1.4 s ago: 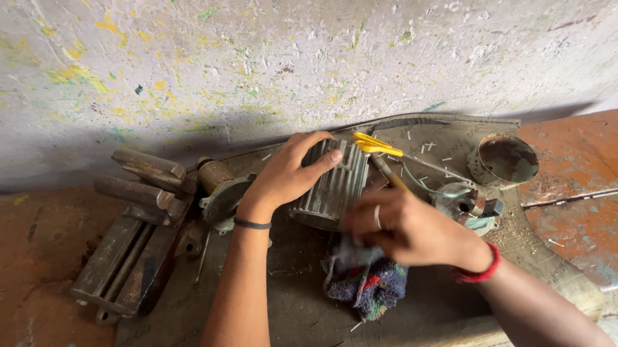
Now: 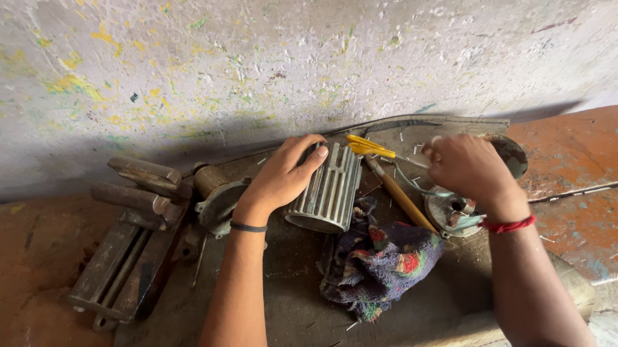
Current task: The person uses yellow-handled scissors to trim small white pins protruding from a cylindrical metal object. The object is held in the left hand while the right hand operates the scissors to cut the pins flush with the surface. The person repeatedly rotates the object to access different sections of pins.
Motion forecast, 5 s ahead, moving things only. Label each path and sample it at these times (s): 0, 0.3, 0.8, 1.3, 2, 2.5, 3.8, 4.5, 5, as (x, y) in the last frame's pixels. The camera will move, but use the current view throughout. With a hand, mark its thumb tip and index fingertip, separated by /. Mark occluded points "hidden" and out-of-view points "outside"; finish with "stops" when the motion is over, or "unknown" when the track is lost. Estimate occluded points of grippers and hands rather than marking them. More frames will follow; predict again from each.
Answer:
yellow-handled scissors: (393, 155) (395, 156) (387, 106) (419, 134) (409, 127) (405, 131) (408, 124) (394, 125) (402, 118)
left hand: (324, 151)/(321, 141) (323, 151)/(322, 142) (319, 148)/(320, 140) (320, 149)/(320, 142) (320, 149)/(321, 140) (322, 151)/(321, 141) (322, 151)/(322, 141) (328, 152)/(327, 140) (334, 163)/(334, 131)
right hand: (430, 168)/(419, 155) (441, 174)/(433, 166) (421, 156)/(418, 152) (359, 182)/(353, 177) (351, 177)/(351, 177) (352, 178)/(349, 180) (352, 176)/(350, 183) (348, 183)/(350, 186) (353, 173)/(352, 181)

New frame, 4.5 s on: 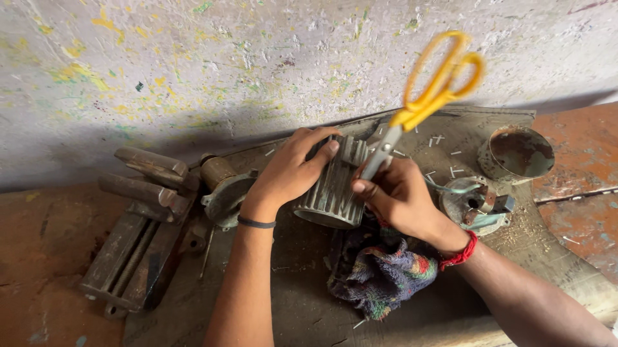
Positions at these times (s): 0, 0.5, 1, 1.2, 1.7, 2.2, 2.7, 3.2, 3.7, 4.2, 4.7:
yellow-handled scissors: (408, 117) (416, 110) (420, 116) (419, 114) (414, 114) (435, 111) (455, 122) (461, 137) (466, 140) (462, 148) (448, 141)
left hand: (336, 145)/(336, 132) (343, 157)/(343, 123) (343, 158)/(342, 128) (344, 156)/(342, 126) (343, 157)/(341, 128) (343, 159)/(341, 130) (344, 158)/(341, 132) (341, 155)/(338, 132) stops
right hand: (357, 178)/(359, 181) (362, 168)/(361, 175) (360, 171)/(359, 184) (362, 172)/(362, 184) (362, 169)/(362, 183) (371, 159)/(368, 171) (378, 153)/(375, 162) (377, 158)/(372, 159) (383, 166)/(377, 167) (378, 170)/(371, 170) (374, 175)/(368, 179)

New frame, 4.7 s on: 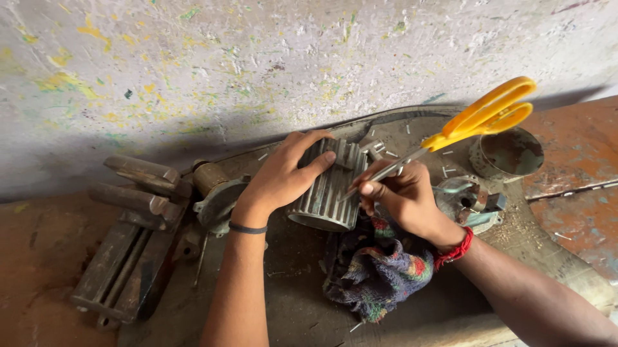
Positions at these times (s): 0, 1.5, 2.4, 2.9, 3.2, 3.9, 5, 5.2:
yellow-handled scissors: (437, 142) (433, 140) (434, 127) (431, 213) (441, 201) (437, 137) (444, 161) (440, 157)
right hand: (366, 178)/(360, 182) (361, 181)/(356, 182) (368, 168)/(361, 168) (372, 187)/(362, 181) (378, 181)/(364, 181) (368, 172)/(360, 173) (362, 187)/(355, 187) (360, 186)/(353, 187)

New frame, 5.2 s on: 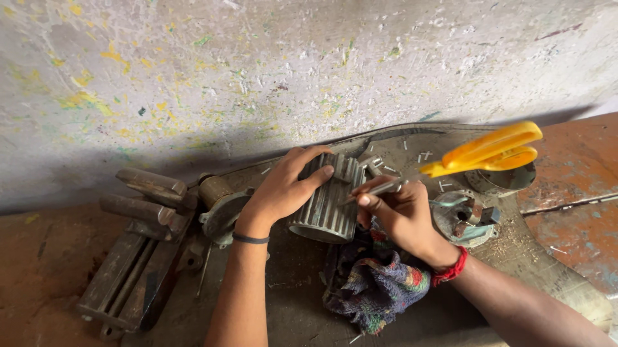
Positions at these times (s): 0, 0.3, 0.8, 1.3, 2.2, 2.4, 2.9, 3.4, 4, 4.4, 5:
yellow-handled scissors: (437, 169) (421, 159) (417, 151) (441, 155) (452, 140) (449, 145) (445, 143) (441, 169) (441, 151) (440, 160) (414, 142)
right hand: (361, 197)/(354, 197) (359, 204)/(352, 204) (360, 197)/(356, 199) (363, 192)/(359, 192) (372, 177)/(368, 177) (369, 176)/(363, 178) (366, 178)/(360, 180) (365, 182)/(363, 183) (372, 172)/(370, 181) (372, 177)/(371, 186) (442, 156)/(431, 151)

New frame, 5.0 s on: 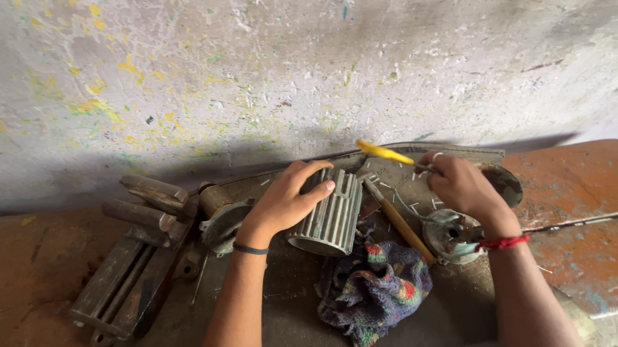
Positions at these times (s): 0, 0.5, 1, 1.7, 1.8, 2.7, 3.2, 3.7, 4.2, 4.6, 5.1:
yellow-handled scissors: (410, 161) (408, 185) stops
multicoloured dark cloth rag: (374, 288) (374, 288) (368, 264) (358, 298) (356, 298) (359, 284) (362, 273) (358, 311) (358, 302) (377, 280) (377, 280)
right hand: (435, 175)/(425, 170) (398, 266)/(390, 255) (378, 197)/(376, 179) (353, 252)/(339, 245) (363, 259)/(346, 259) (345, 210)/(350, 198) (365, 205)/(358, 190) (349, 274)/(347, 276) (346, 263)/(337, 248) (402, 299)/(425, 255) (401, 346)/(401, 324)

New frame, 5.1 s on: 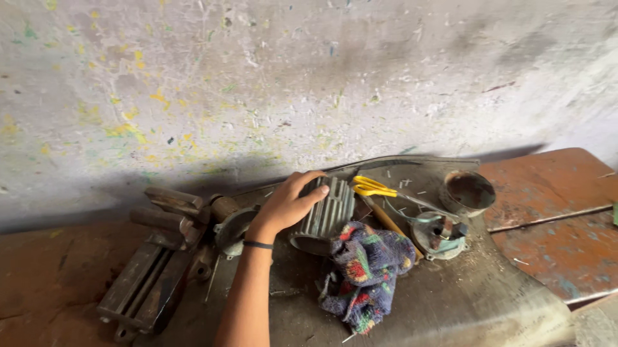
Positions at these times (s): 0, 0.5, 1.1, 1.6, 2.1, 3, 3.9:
yellow-handled scissors: (395, 193) (395, 193) (395, 193) (395, 193) (392, 200) (390, 163) (399, 183)
multicoloured dark cloth rag: (367, 273) (367, 273) (367, 273) (360, 284) stops
right hand: (387, 333)/(388, 318) (385, 334)/(388, 312) (393, 312)/(397, 273) (353, 265)/(353, 254) (412, 210)/(407, 205) (363, 187)/(354, 183) (351, 201)/(345, 201)

